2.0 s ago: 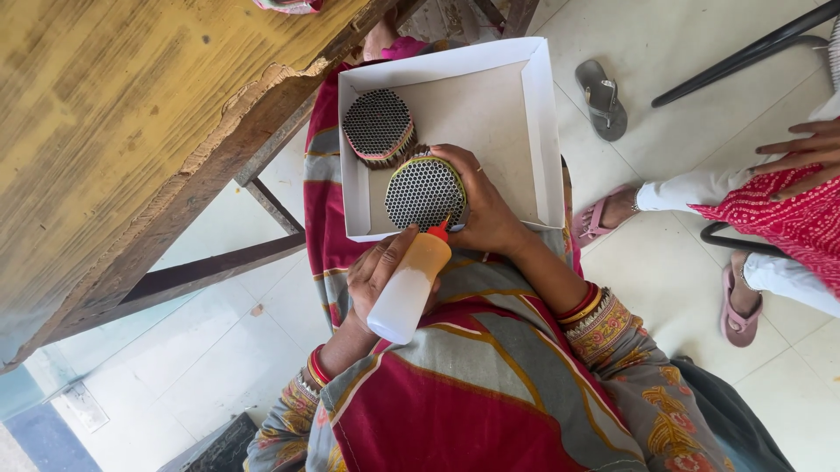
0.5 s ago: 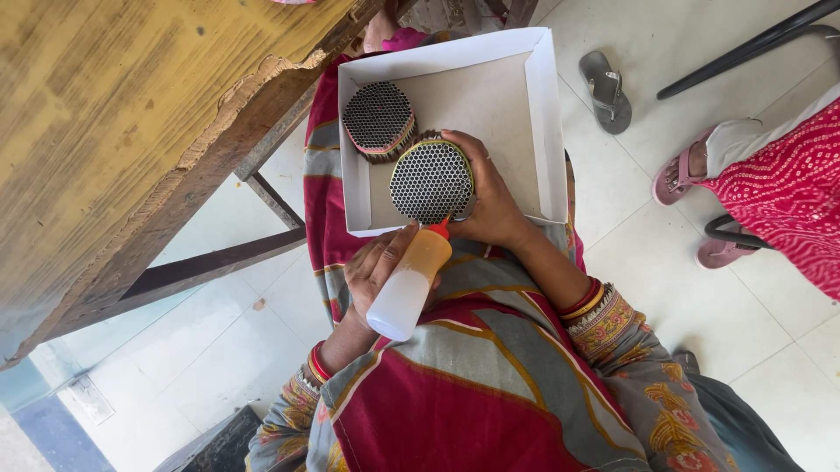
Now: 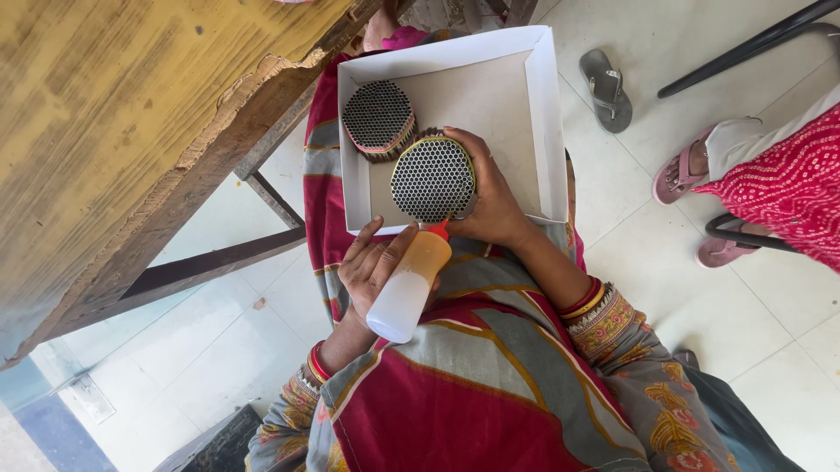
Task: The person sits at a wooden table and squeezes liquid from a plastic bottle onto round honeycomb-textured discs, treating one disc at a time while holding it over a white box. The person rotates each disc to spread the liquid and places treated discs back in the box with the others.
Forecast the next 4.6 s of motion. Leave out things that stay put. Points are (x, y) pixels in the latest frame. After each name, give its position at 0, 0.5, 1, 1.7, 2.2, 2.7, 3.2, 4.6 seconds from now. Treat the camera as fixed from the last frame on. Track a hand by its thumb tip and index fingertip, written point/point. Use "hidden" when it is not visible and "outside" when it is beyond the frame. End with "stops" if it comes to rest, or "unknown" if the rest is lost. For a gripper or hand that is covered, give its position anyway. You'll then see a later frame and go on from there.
honeycomb disc with yellow band: (432, 180) (433, 176) (435, 174) (423, 204) (425, 203) (426, 200) (425, 199) (428, 190)
right hand: (427, 228)/(450, 130) (432, 229)/(455, 126) (431, 227)/(455, 125) (429, 248)/(428, 162) (431, 248)/(430, 160) (430, 248)/(431, 158) (429, 245)/(433, 155) (431, 240)/(442, 145)

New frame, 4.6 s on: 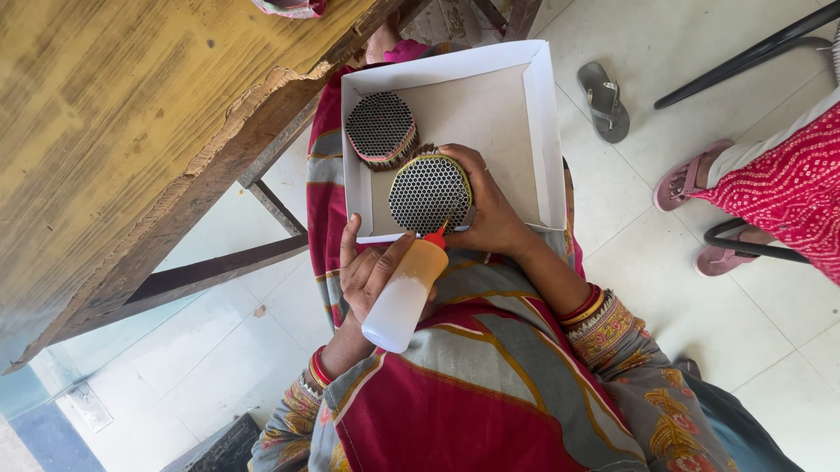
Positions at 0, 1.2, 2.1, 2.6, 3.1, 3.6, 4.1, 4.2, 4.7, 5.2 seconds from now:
right hand: (432, 244)/(445, 151) (433, 240)/(452, 144) (433, 236)/(456, 139) (430, 234)/(459, 137) (432, 253)/(433, 166) (432, 251)/(433, 167) (432, 251)/(433, 166) (433, 252)/(433, 165) (432, 250)/(438, 164) (431, 248)/(440, 161)

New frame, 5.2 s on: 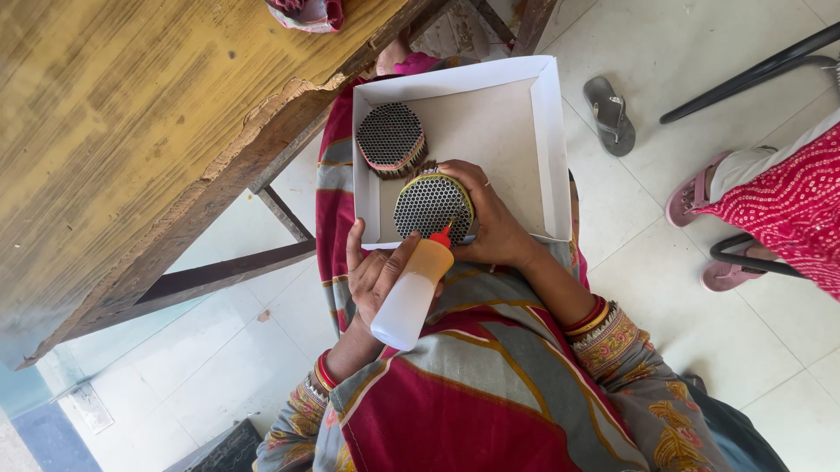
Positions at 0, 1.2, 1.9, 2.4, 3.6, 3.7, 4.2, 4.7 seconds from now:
plastic squeeze bottle with red nozzle: (413, 291) (409, 296) (409, 297) (406, 301) (409, 298) (407, 301) stops
honeycomb disc with yellow band: (433, 210) (436, 202) (440, 201) (440, 199) (445, 191) (444, 194) stops
left hand: (441, 271)/(414, 232) (441, 279)/(410, 235) (441, 280)/(412, 235) (439, 283)/(409, 238) (438, 281)/(408, 240) (437, 282)/(406, 241) (426, 282)/(403, 248) (430, 283)/(406, 244)
right hand: (436, 254)/(444, 169) (436, 252)/(451, 160) (437, 250)/(454, 157) (443, 245)/(458, 154) (442, 242)/(465, 146) (441, 243)/(465, 146) (437, 241)/(466, 147) (433, 242)/(458, 150)

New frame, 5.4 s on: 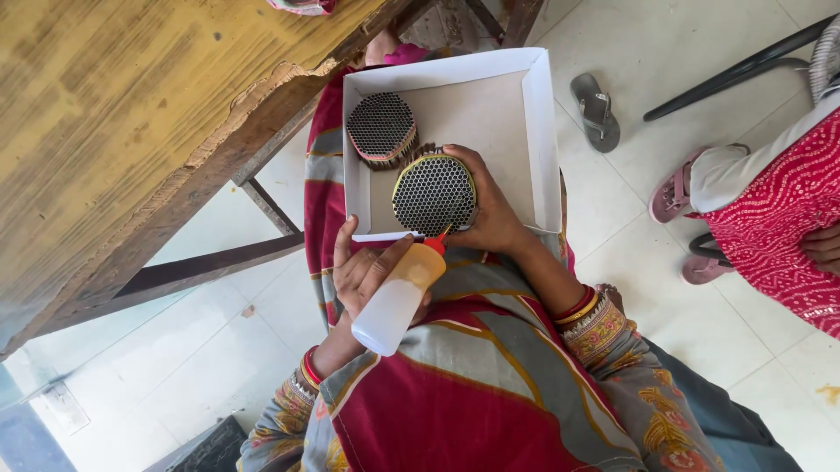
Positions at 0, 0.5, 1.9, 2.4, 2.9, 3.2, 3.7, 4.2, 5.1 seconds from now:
plastic squeeze bottle with red nozzle: (399, 296) (409, 278) (414, 280) (412, 279) (410, 280) stops
left hand: (429, 281)/(405, 234) (441, 258)/(412, 215) (441, 256)/(412, 218) (441, 256)/(412, 217) (438, 256)/(410, 219) (439, 258)/(410, 222) (436, 259)/(409, 222) stops
right hand: (435, 242)/(449, 149) (432, 250)/(436, 165) (433, 252)/(438, 167) (433, 249)/(440, 163) (433, 249)/(442, 162) (432, 247)/(444, 161) (432, 247)/(445, 157) (432, 244)/(449, 153) (431, 241)/(454, 148)

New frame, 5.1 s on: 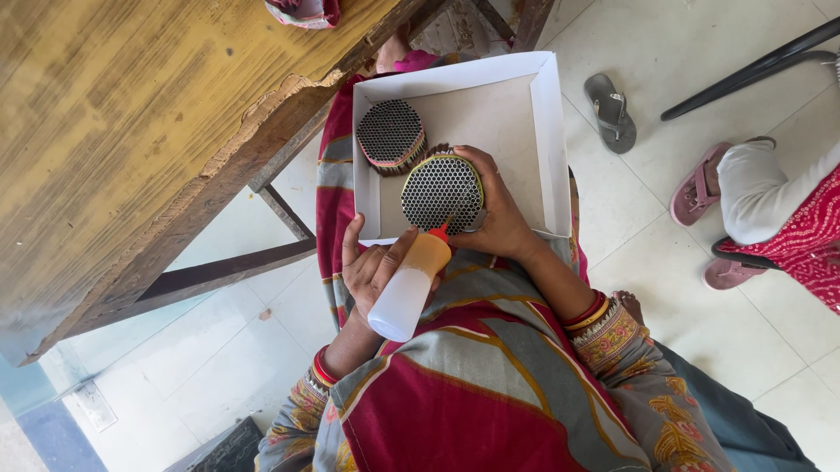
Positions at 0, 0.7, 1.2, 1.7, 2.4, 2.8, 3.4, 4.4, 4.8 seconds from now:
right hand: (438, 243)/(458, 150) (442, 240)/(463, 147) (443, 239)/(467, 143) (443, 235)/(471, 142) (441, 235)/(475, 140) (440, 244)/(460, 154) (440, 247)/(453, 160) (439, 252)/(442, 170) (438, 251)/(444, 169)

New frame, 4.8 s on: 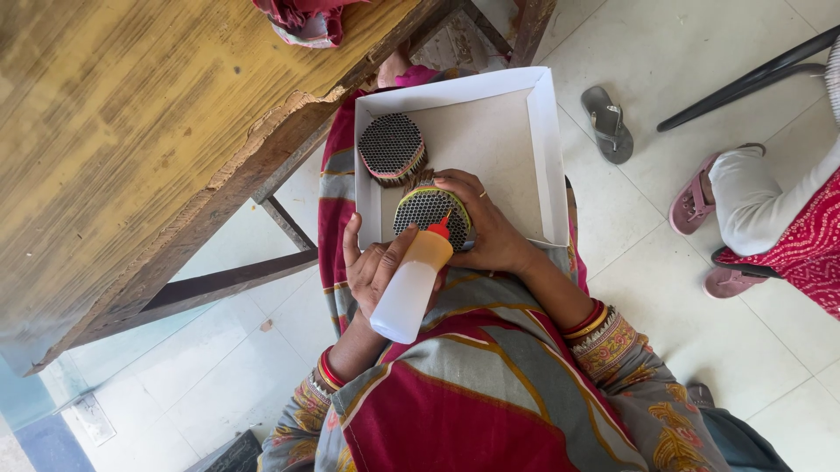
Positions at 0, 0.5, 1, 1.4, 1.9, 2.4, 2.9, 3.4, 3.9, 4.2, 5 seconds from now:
honeycomb disc with yellow band: (432, 220) (433, 218) (435, 217) (434, 216) (435, 215) (436, 214) (438, 212) (439, 210) (441, 205) stops
right hand: (436, 261)/(439, 181) (435, 261)/(440, 181) (436, 262)/(442, 178) (437, 259)/(444, 176) (438, 259)/(444, 174) (439, 258)/(447, 172) (439, 256)/(450, 170) (439, 256)/(454, 167) (441, 253)/(457, 163) (442, 252)/(460, 161) (443, 250)/(463, 157)

